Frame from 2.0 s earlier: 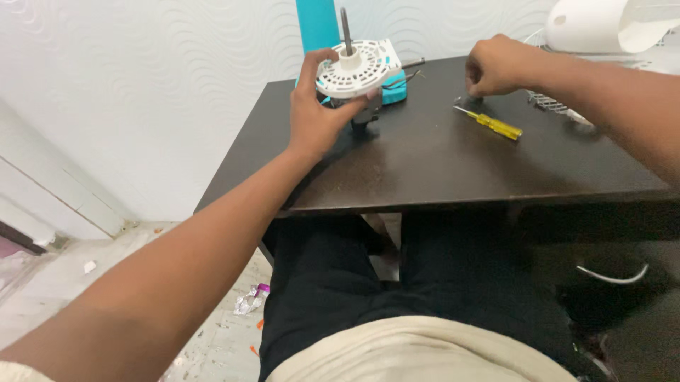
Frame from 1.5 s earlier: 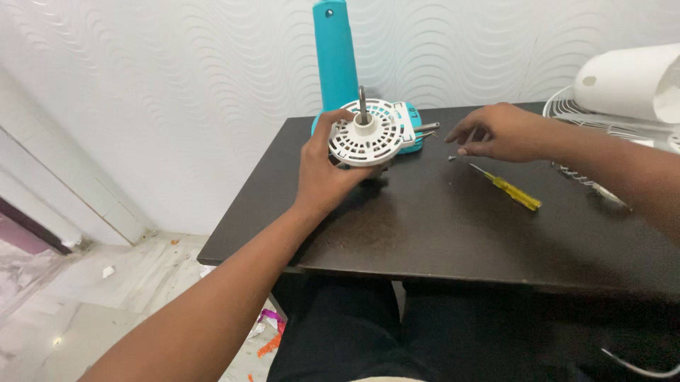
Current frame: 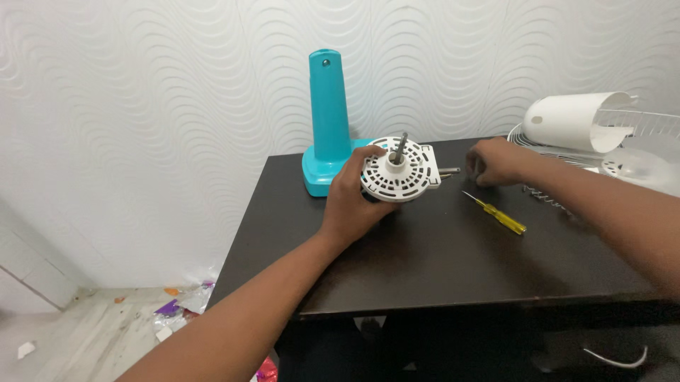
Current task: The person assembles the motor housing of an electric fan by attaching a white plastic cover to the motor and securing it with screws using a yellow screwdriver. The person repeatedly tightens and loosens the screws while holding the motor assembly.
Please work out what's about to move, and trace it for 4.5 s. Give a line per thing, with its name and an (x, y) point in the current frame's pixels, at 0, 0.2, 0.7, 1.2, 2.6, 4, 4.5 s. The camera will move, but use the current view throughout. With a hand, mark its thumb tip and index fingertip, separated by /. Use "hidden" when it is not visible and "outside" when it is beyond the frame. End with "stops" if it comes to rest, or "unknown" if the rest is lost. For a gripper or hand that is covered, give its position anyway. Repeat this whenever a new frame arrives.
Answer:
white round slotted motor cover: (398, 170) (390, 172) (385, 175) (390, 174) (373, 161) (379, 179) (379, 178)
metal fan motor with shaft: (391, 191) (384, 194) (384, 193) (386, 194) (381, 192) (377, 196) (376, 196)
left hand: (404, 201)/(381, 155) (402, 201)/(377, 156) (397, 203)/(348, 130) (398, 202)/(355, 132) (386, 180)/(347, 131) (392, 215)/(373, 155) (394, 215)/(373, 155)
right hand: (482, 183)/(472, 177) (475, 154)/(458, 114) (388, 219)/(375, 143) (400, 218)/(372, 149) (397, 185)/(386, 153) (391, 219)/(370, 157) (392, 220)/(369, 160)

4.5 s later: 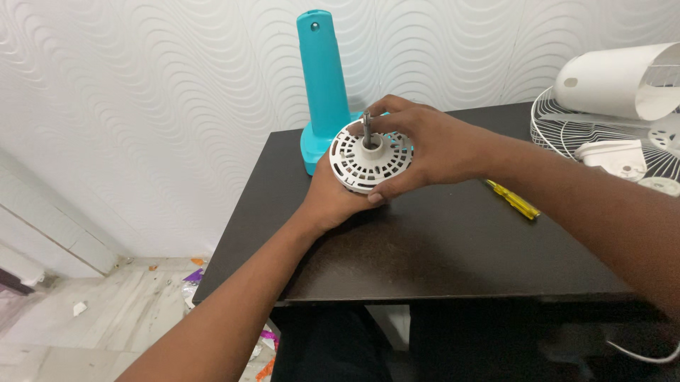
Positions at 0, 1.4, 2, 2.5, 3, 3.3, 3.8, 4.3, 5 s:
small metal screw: hidden hidden hidden hidden (498, 149) (498, 149) (475, 143) (442, 128) (438, 106)
left hand: (388, 197)/(367, 128) (389, 191)/(341, 108) (388, 190)/(346, 118) (388, 189)/(353, 129) (390, 185)/(352, 133) (393, 189)/(359, 136) (393, 191)/(361, 137) (390, 180)/(352, 131) (388, 183)/(327, 102)
right hand: (383, 203)/(359, 135) (371, 201)/(361, 135) (379, 199)/(366, 134) (379, 198)/(362, 129) (454, 128)/(436, 63) (505, 142)/(495, 133) (478, 148)/(476, 143) (449, 126)/(439, 127) (442, 99)/(421, 105)

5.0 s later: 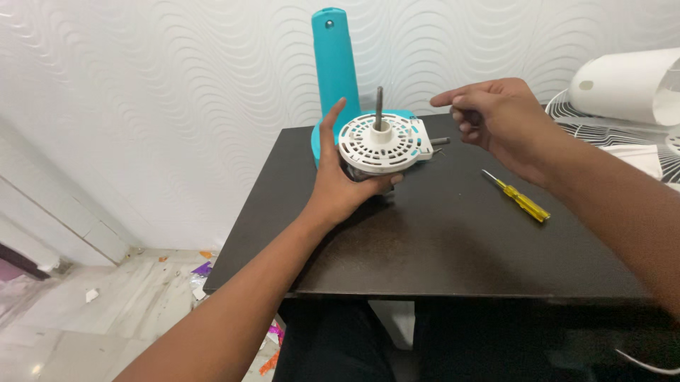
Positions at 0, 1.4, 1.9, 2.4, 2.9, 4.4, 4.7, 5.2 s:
white round slotted motor cover: (382, 142) (373, 154) (371, 150) (364, 145) (369, 150) stops
metal fan motor with shaft: (375, 173) (375, 183) (376, 183) (380, 183) (379, 186) (381, 193) stops
left hand: (400, 181)/(343, 101) (409, 199)/(358, 121) (400, 198)/(362, 128) (393, 193)/(360, 130) (387, 193)/(363, 136) (403, 200)/(375, 142) (399, 199)/(373, 141) (394, 196)/(373, 137)
right hand: (456, 102)/(435, 107) (401, 194)/(392, 115) (395, 188)/(391, 109) (381, 171)/(393, 101) (389, 181)/(393, 107) (405, 187)/(397, 110) (401, 194)/(390, 113) (397, 189)/(393, 110)

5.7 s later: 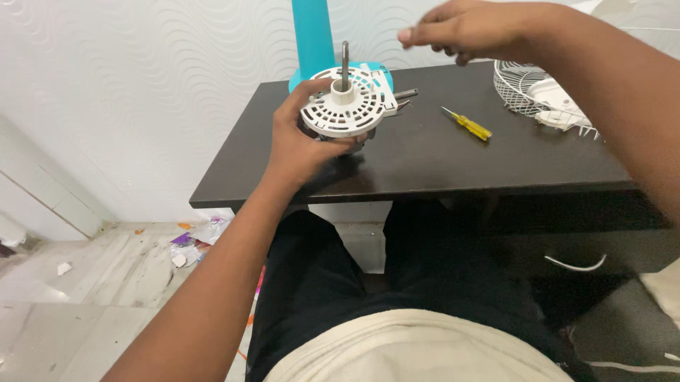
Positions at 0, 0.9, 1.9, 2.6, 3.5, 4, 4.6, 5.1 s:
white round slotted motor cover: (345, 102) (352, 86) (418, 79) (418, 111) (471, 122) stops
metal fan motor with shaft: (345, 134) (352, 115) (379, 112) (350, 112) (356, 115) (403, 75) (393, 82) (382, 82)
left hand: (361, 139)/(339, 85) (362, 116)/(347, 73) (380, 139)/(381, 52) (351, 134)/(353, 61) (268, 76)/(258, 56) (325, 78)/(317, 67) (360, 94)/(349, 61) (347, 95)/(334, 60)
right hand: (408, 45)/(424, 35) (465, 110)/(456, 104) (414, 92)/(413, 69) (413, 137)/(441, 91) (360, 105)/(358, 109) (437, 57)/(388, 82) (423, 60)/(384, 82) (397, 74)/(398, 73)

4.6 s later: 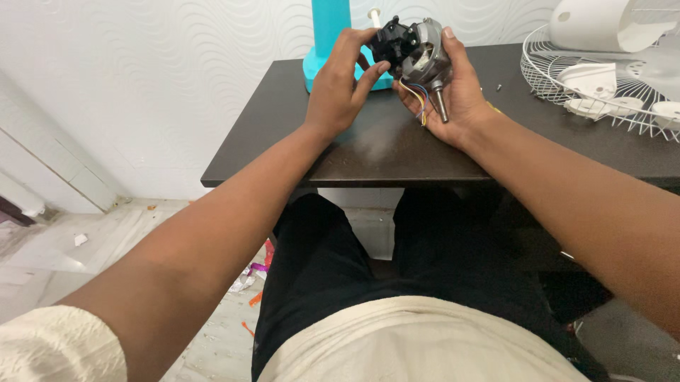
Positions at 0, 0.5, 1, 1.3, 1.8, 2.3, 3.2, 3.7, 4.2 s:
white round slotted motor cover: (504, 90) (504, 90) (504, 90) (504, 90) (504, 90) (504, 90) (487, 100) (414, 7) (369, 48)
metal fan motor with shaft: (420, 54) (409, 53) (416, 52) (422, 47) (400, 63) (383, 81) (355, 80) (354, 83) (352, 89)
left hand: (386, 65)/(378, 29) (373, 64)/(364, 27) (392, 83)/(370, 25) (380, 71)/(369, 32) (367, 67)/(351, 30) (389, 118)/(383, 36) (378, 111)/(353, 54) (377, 112)/(352, 55) (376, 117)/(350, 52)
right hand: (453, 31)/(409, 55) (426, 45)/(424, 47) (456, 26)/(401, 54) (462, 28)/(404, 64) (414, 57)/(419, 48) (374, 113)/(396, 47) (480, 102)/(486, 85) (423, 9)/outside (373, 59)/(370, 27)

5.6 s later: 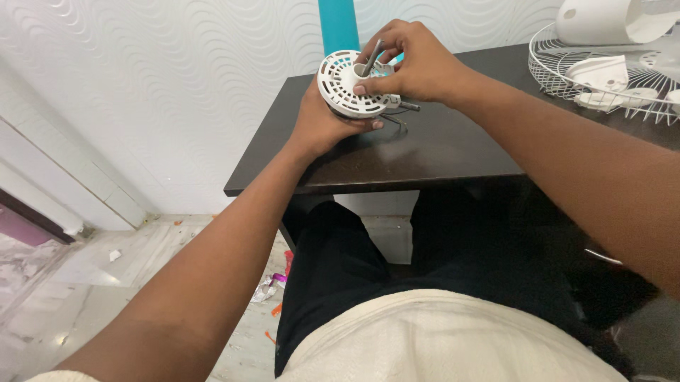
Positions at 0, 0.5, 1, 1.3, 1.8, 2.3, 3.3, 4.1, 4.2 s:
left hand: (380, 126)/(354, 69) (380, 126)/(354, 70) (380, 126)/(353, 68) (382, 126)/(354, 67) (383, 124)/(352, 66) (383, 121)/(351, 72) (384, 122)/(352, 73) (378, 110)/(345, 68) (377, 105)/(347, 72)
right hand: (359, 97)/(364, 70) (357, 95)/(369, 69) (358, 95)/(373, 68) (359, 94)/(375, 66) (458, 81)/(452, 36) (576, 95)/(585, 58) (562, 102)/(569, 86) (518, 77)/(530, 64) (503, 57)/(511, 47)

